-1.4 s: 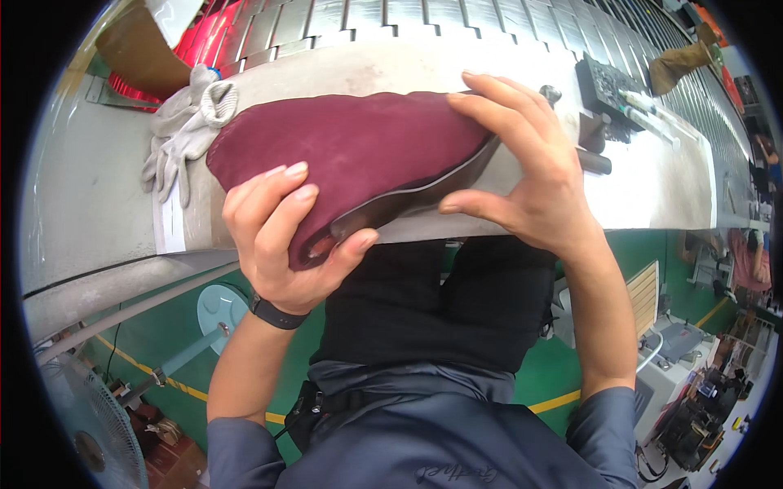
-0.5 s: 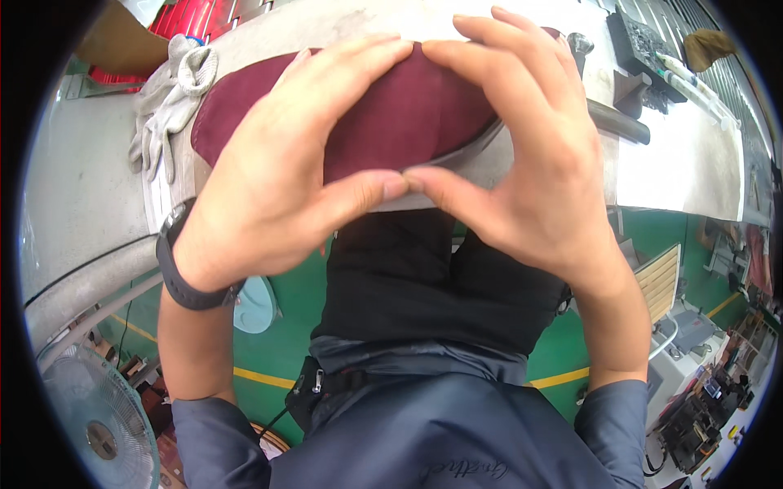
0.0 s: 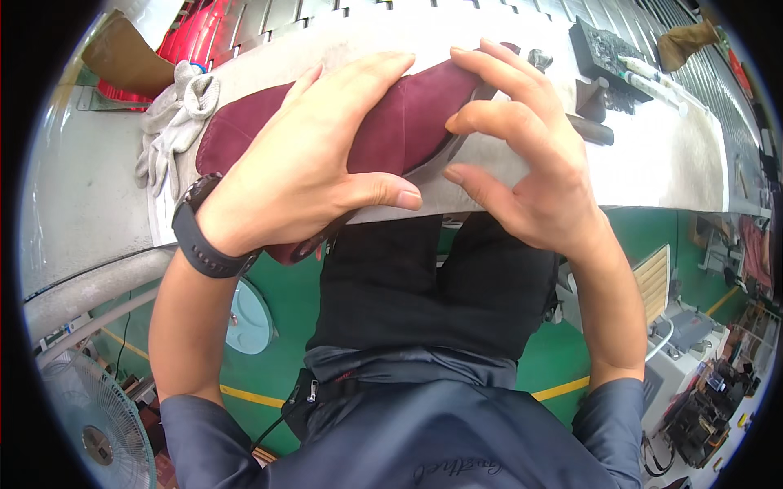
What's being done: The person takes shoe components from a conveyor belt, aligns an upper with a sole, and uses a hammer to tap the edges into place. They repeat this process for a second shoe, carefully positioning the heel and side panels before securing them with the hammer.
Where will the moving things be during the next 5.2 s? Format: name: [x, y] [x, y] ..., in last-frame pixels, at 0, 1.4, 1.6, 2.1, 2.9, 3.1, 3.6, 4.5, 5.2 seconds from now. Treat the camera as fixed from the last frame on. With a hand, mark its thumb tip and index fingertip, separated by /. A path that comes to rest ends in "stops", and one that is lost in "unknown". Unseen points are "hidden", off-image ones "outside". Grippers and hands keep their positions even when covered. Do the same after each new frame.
burgundy suede ankle boot: [367, 137] [375, 128] [373, 124] [359, 131] [346, 145] [345, 136] [344, 135] [334, 142] [358, 138]
cobbler's hammer: [577, 126] [558, 148] [570, 169] [584, 152] [550, 205] [526, 238] [475, 263] [430, 288] [564, 184]
left hand: [401, 196]/[408, 55] [433, 197]/[429, 67] [438, 196]/[433, 66] [441, 190]/[434, 66] [444, 182]/[430, 67] [443, 121]/[430, 69] [443, 108]/[434, 71] [448, 114]/[432, 69] [432, 186]/[423, 76]
right hand: [468, 165]/[461, 117] [563, 141]/[540, 105] [528, 147]/[532, 100] [518, 142]/[518, 89] [488, 199]/[497, 140] [468, 222]/[495, 163] [422, 226]/[457, 182] [386, 261]/[408, 220] [530, 161]/[527, 125]

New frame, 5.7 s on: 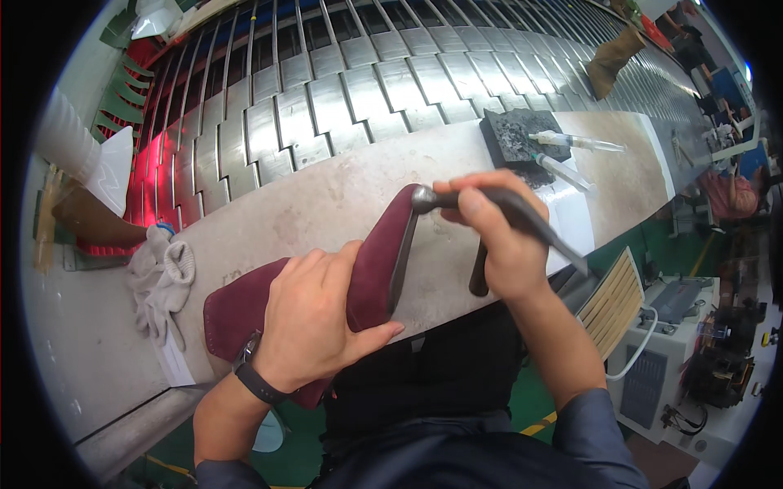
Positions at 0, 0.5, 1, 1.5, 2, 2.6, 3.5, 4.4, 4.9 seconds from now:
burgundy suede ankle boot: [318, 293] [317, 297] [284, 268] [308, 287] [308, 294] [310, 289] [306, 284] [305, 286] [306, 293]
cobbler's hammer: [499, 214] [481, 305] [497, 344] [460, 441] [462, 372] [458, 425] [441, 264] [433, 273] [417, 230]
left hand: [385, 324]/[362, 242] [383, 320]/[359, 239] [372, 324]/[252, 269] [388, 342]/[350, 324] [375, 352]/[356, 329] [367, 346]/[361, 337] [378, 383]/[377, 370] [371, 353]/[371, 349] [315, 376]/[302, 370]
right hand: [462, 190]/[454, 180] [436, 303]/[429, 273] [488, 329]/[462, 289] [430, 440]/[425, 417] [440, 361]/[429, 326] [428, 428]/[421, 403] [405, 301]/[391, 287] [408, 288]/[396, 276] [439, 229]/[417, 199]

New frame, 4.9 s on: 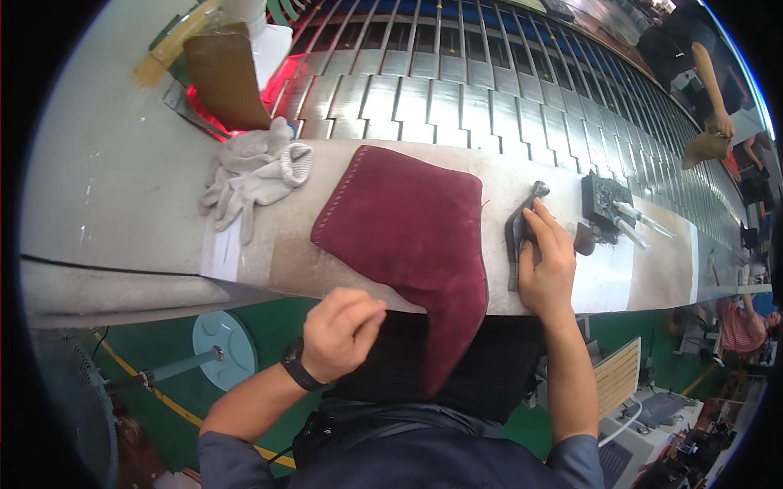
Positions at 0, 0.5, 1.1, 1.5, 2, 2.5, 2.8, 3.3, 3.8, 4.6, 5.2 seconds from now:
burgundy suede ankle boot: [416, 242] [416, 242] [391, 285] [382, 287] [392, 279] [386, 279] [374, 251] [367, 244] [367, 242] [379, 277] [379, 281]
dark brown stacked heel: [586, 237] [586, 237] [500, 270] [465, 270] [466, 270] [470, 267] [383, 291] [378, 279] [374, 277] [356, 247] [374, 251]
left hand: [379, 319]/[383, 304] [385, 199]/[385, 173] [406, 286]/[406, 228] [366, 236]/[385, 197] [401, 258]/[403, 202] [304, 236]/[408, 202] [276, 262]/[403, 209] [255, 271]/[395, 219] [256, 276]/[393, 220] [342, 201]/[377, 182] [356, 188]/[404, 186]
right hand: [531, 240]/[528, 210] [541, 252]/[550, 232] [493, 282]/[503, 268] [462, 280]/[470, 264] [465, 279]/[475, 260] [472, 284]/[476, 260] [405, 331]/[377, 305] [392, 317]/[365, 295] [396, 310]/[365, 292] [401, 264]/[399, 218] [399, 271]/[375, 252]

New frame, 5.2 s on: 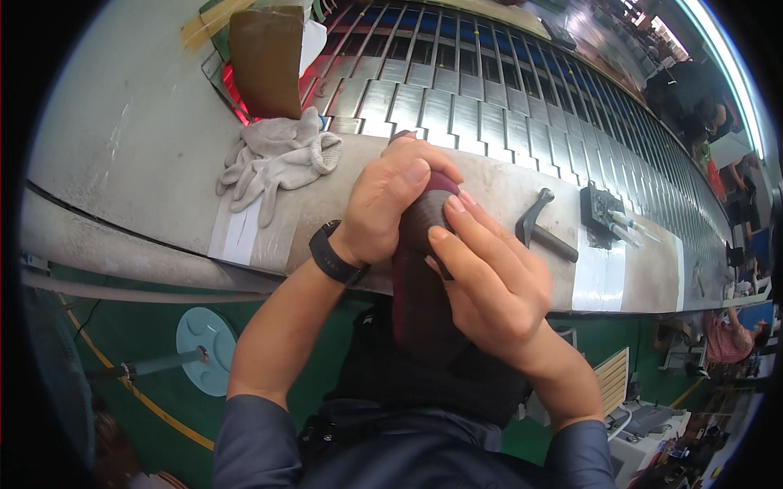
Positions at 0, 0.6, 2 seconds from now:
burgundy suede ankle boot: [418, 263] [423, 251] [441, 249]
dark brown stacked heel: [428, 226] [435, 230] [456, 230]
left hand: [419, 165]/[449, 174] [437, 179]/[458, 183] [419, 158]/[462, 178]
right hand: [446, 249]/[436, 223] [451, 270]/[451, 235] [449, 275]/[499, 267]

